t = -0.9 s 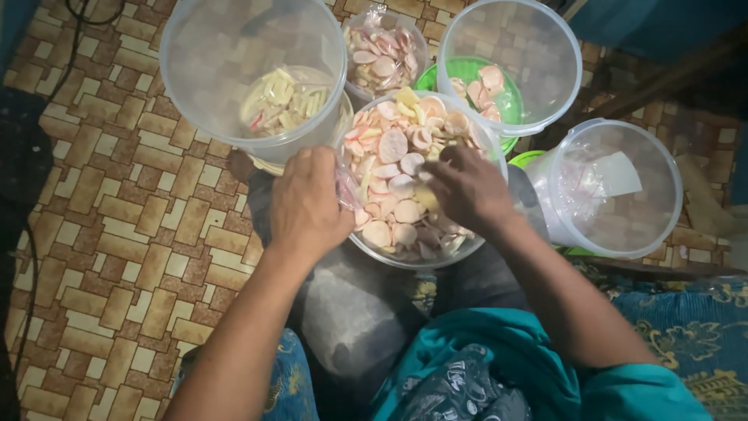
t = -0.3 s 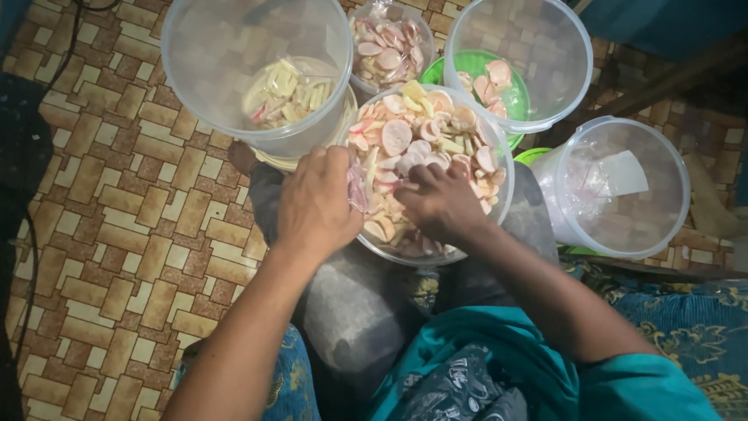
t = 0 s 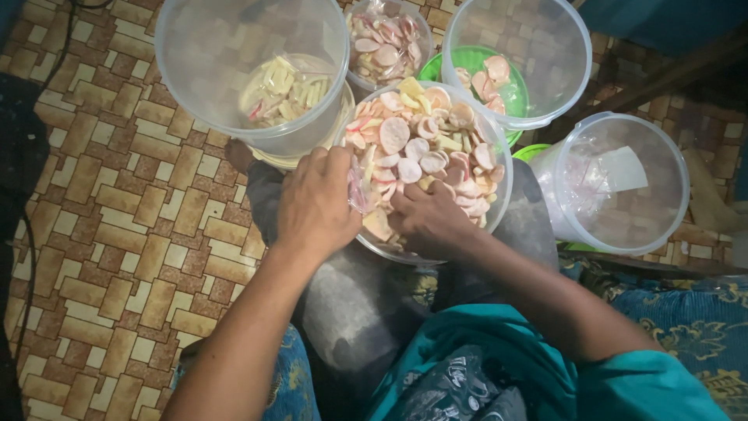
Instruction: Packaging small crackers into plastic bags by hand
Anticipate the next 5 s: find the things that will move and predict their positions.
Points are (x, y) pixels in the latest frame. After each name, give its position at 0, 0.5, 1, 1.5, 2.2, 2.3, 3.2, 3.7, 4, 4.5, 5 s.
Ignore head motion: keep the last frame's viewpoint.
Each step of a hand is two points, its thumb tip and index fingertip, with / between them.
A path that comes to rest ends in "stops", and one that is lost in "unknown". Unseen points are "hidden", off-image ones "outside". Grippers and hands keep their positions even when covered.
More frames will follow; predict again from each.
small clear plastic bag: (356, 187) (360, 190) (361, 193) (364, 197) (367, 199) (365, 197) (388, 191) (387, 199) (385, 204) (378, 212) (388, 196)
pale yellowish stick cracker: hidden hidden hidden hidden (425, 177) (420, 179) (395, 178) (390, 179) (392, 182) (388, 187) (379, 189)
pale green stick cracker: hidden hidden hidden hidden (453, 207) (446, 210) hidden hidden hidden hidden (434, 202)
left hand: (352, 198)/(346, 162) (351, 195)/(349, 166) (354, 205)/(351, 173) (352, 207)/(351, 175) (357, 196)/(358, 179) (358, 196)/(358, 179) (390, 208)/(388, 169) (379, 189)/(381, 173) (382, 193)/(385, 179) (390, 198)/(387, 171) (389, 187)/(378, 168)
right hand: (401, 232)/(399, 221) (399, 235)/(402, 229) (400, 243)/(405, 237) (393, 234)/(391, 238) (439, 172)/(446, 161) (435, 180)/(442, 170) (409, 173)/(419, 164) (399, 192)/(408, 169) (400, 194)/(400, 176) (396, 195)/(407, 177) (403, 218)/(404, 178)

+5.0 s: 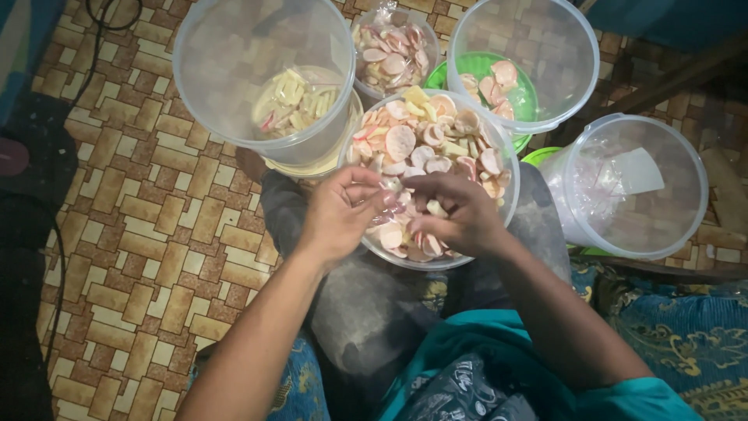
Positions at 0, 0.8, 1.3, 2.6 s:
pale green stick cracker: (436, 209) (429, 207) (443, 158) (407, 185)
left hand: (393, 195)/(383, 176) (404, 206)/(396, 171) (391, 204)/(391, 177) (398, 201)/(402, 183)
right hand: (406, 225)/(406, 186) (400, 205)/(394, 191) (456, 160)/(460, 132) (421, 187)/(422, 174)

